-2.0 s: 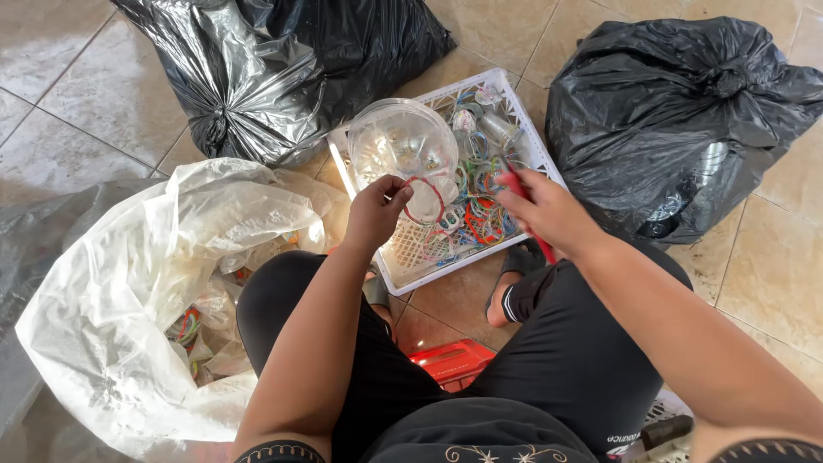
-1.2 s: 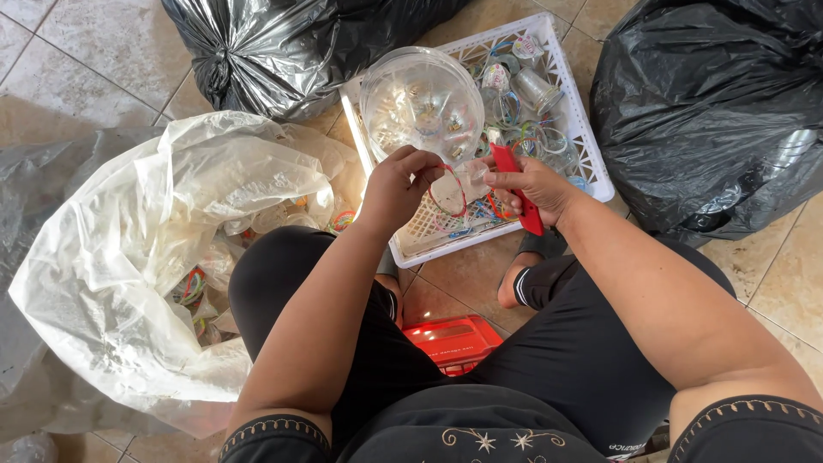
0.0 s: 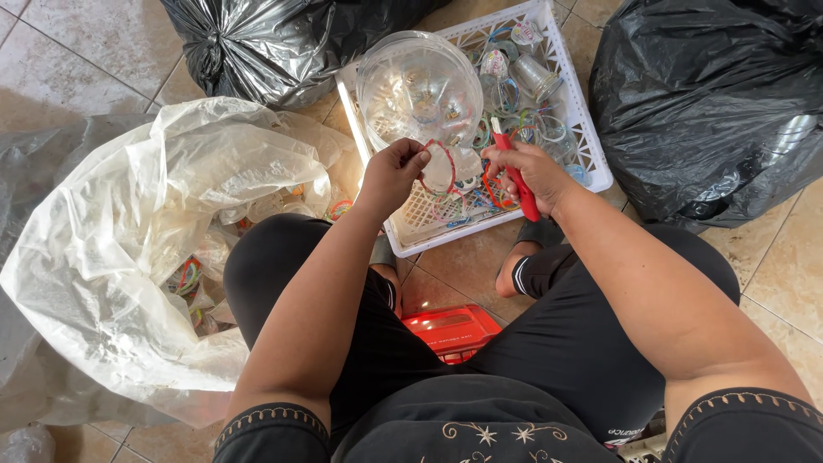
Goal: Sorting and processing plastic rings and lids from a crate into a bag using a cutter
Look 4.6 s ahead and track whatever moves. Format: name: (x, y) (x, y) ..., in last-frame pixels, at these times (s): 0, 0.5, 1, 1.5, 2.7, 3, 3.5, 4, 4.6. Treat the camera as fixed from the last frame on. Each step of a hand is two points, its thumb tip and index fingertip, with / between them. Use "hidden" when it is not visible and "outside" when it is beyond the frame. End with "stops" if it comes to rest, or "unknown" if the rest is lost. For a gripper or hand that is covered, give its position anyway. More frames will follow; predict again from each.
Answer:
red utility cutter: (513, 171) (501, 160) (488, 149) (488, 152) (461, 178) (465, 183) (467, 192) (464, 190) (462, 188)
clear plastic cup piece with red rim: (442, 168) (439, 184) (441, 186) (441, 184) hidden hidden hidden hidden hidden
left hand: (428, 155)/(427, 158) (423, 172)/(420, 171) (427, 178)/(423, 174) (427, 177)/(423, 173) (461, 176)/(461, 165) (466, 176)/(463, 163) (473, 181)/(467, 167) stops
right hand: (492, 152)/(490, 148) (497, 155)/(496, 131) (494, 139)/(484, 134) (493, 139)/(487, 138) (464, 178)/(469, 168) (472, 168)/(473, 181) (473, 168)/(473, 193) (474, 165)/(472, 202) (471, 172)/(468, 198)

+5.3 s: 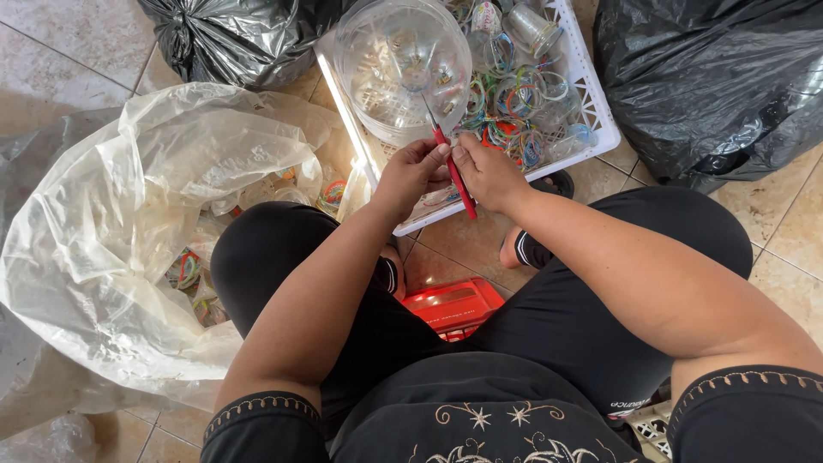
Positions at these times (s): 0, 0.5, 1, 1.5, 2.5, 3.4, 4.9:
red utility cutter: (449, 159) (453, 162) (442, 126) (508, 103) (493, 155) (596, 119) (540, 63)
clear cup with blue Aqua lid: (572, 141) (572, 141) (572, 141) (572, 141) (572, 141) (577, 156) (468, 97)
left hand: (446, 145)/(448, 144) (451, 150)/(447, 140) (442, 127)/(438, 110) (429, 206)/(426, 200) (432, 203)/(422, 194) (425, 193)/(418, 195) (480, 123)/(437, 111)
right hand: (459, 150)/(460, 161) (461, 143)/(465, 165) (445, 139)/(449, 129) (492, 131)/(502, 107) (470, 156)/(478, 163) (594, 130)/(596, 132) (510, 84)/(507, 76)

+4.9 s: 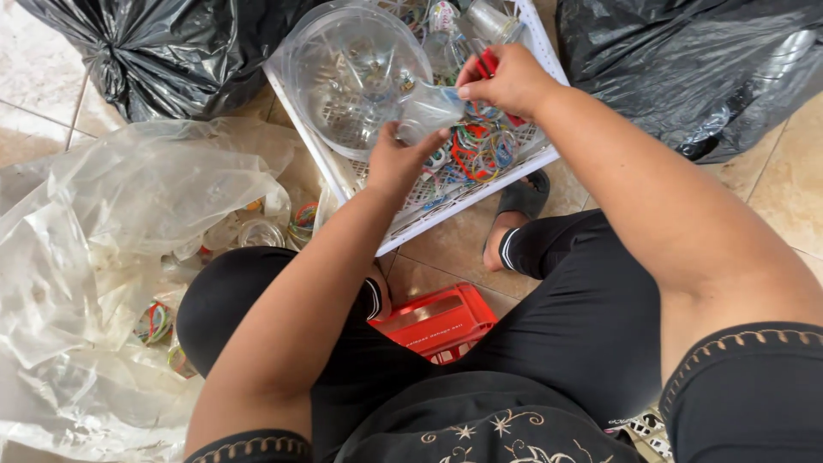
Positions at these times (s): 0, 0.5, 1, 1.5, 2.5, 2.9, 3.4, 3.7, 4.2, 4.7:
red utility cutter: (494, 75) (513, 84) (496, 163) (528, 151) (430, 94) (419, 111) (441, 93) (447, 100) (429, 107) (450, 88)
clear cup with blue Aqua lid: (430, 112) (390, 96) (384, 97) (413, 143) (417, 160) (415, 159) (364, 97) (384, 109) (368, 114) (378, 103)
small clear cup with blue lid: hidden hidden hidden (501, 153) (341, 98) stops
left hand: (443, 137)/(401, 127) (398, 117)/(379, 116) (397, 113)/(371, 116) (413, 154)/(395, 158) (408, 177)/(400, 173) (400, 181)/(390, 166) (349, 131)/(327, 107) (349, 140)/(346, 120) (341, 138)/(340, 107) (382, 124)/(361, 84)
right hand: (468, 96)/(465, 89) (490, 66)/(491, 68) (489, 182)/(496, 178) (501, 150)/(513, 148) (419, 110)/(424, 115) (410, 122)/(417, 116) (434, 100)/(433, 108) (408, 93)/(386, 74) (387, 130)/(379, 92) (405, 118)/(409, 68)

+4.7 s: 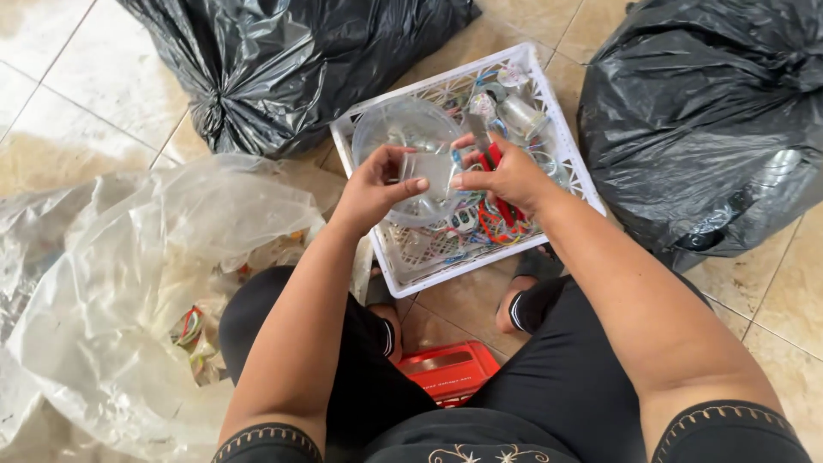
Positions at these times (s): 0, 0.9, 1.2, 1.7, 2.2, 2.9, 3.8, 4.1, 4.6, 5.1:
red utility cutter: (494, 165) (492, 170) (494, 162) (498, 163) (502, 176) (517, 161) (499, 168) (430, 206) (269, 294) (236, 330)
clear cup with blue Aqua lid: (431, 171) (436, 164) (440, 163) (446, 164) (438, 164) (445, 161) (279, 98) (49, 261) outside outside
left hand: (430, 187)/(416, 152) (428, 161)/(413, 161) (419, 153)/(414, 156) (427, 160)/(418, 157) (416, 156)/(409, 156) (402, 154)/(405, 153) (253, 160)/(288, 147) (58, 340)/(93, 300) outside outside
right hand: (452, 185)/(459, 143) (455, 163)/(470, 147) (467, 152)/(469, 152) (468, 156)/(473, 149) (468, 166)/(474, 158) (482, 154)/(486, 145) (467, 125)/(459, 128) unknown

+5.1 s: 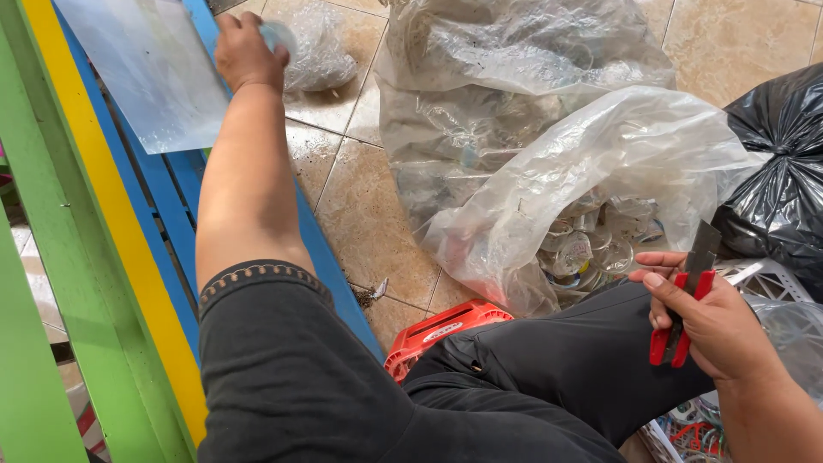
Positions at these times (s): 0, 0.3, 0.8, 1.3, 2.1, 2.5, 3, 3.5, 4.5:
red utility cutter: (685, 296) (682, 296) outside outside outside outside outside outside outside
clear cup with blue Aqua lid: (271, 42) (243, 63) (525, 49) outside outside outside outside outside outside
left hand: (274, 51)/(257, 23) (241, 63)/(215, 58) (477, 80)/(483, 80) outside outside outside outside outside outside
right hand: (652, 279)/(641, 259) (651, 280)/(638, 263) outside outside outside outside outside outside outside

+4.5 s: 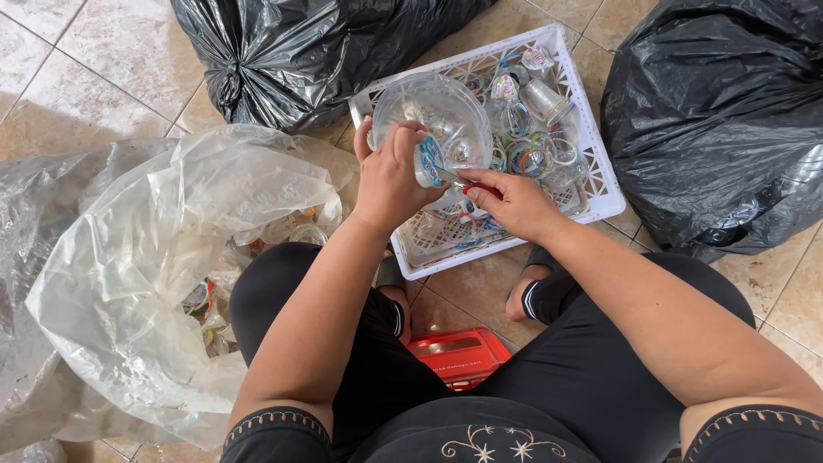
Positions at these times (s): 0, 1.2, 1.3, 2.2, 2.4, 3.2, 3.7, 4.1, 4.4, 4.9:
red utility cutter: (476, 188) (487, 188) (487, 188) (491, 192) (502, 214) (499, 211) (496, 213) (483, 191) (486, 190) (492, 188)
clear cup with blue Aqua lid: (427, 162) (424, 164) (424, 164) (428, 173) (432, 171) (449, 144) (437, 149) (432, 155) stops
left hand: (445, 186)/(421, 139) (444, 197)/(416, 142) (445, 198)/(418, 144) (437, 210)/(437, 154) (439, 208)/(438, 143) (469, 179)/(441, 118) (463, 183)/(434, 121) (456, 186)/(424, 136) (457, 188)/(424, 141) (455, 189)/(418, 138)
right hand: (471, 191)/(458, 174) (478, 190)/(464, 166) (477, 189)/(462, 164) (479, 196)/(463, 166) (479, 201)/(464, 170) (479, 182)/(475, 154) (473, 191)/(467, 161) (478, 194)/(483, 182) stops

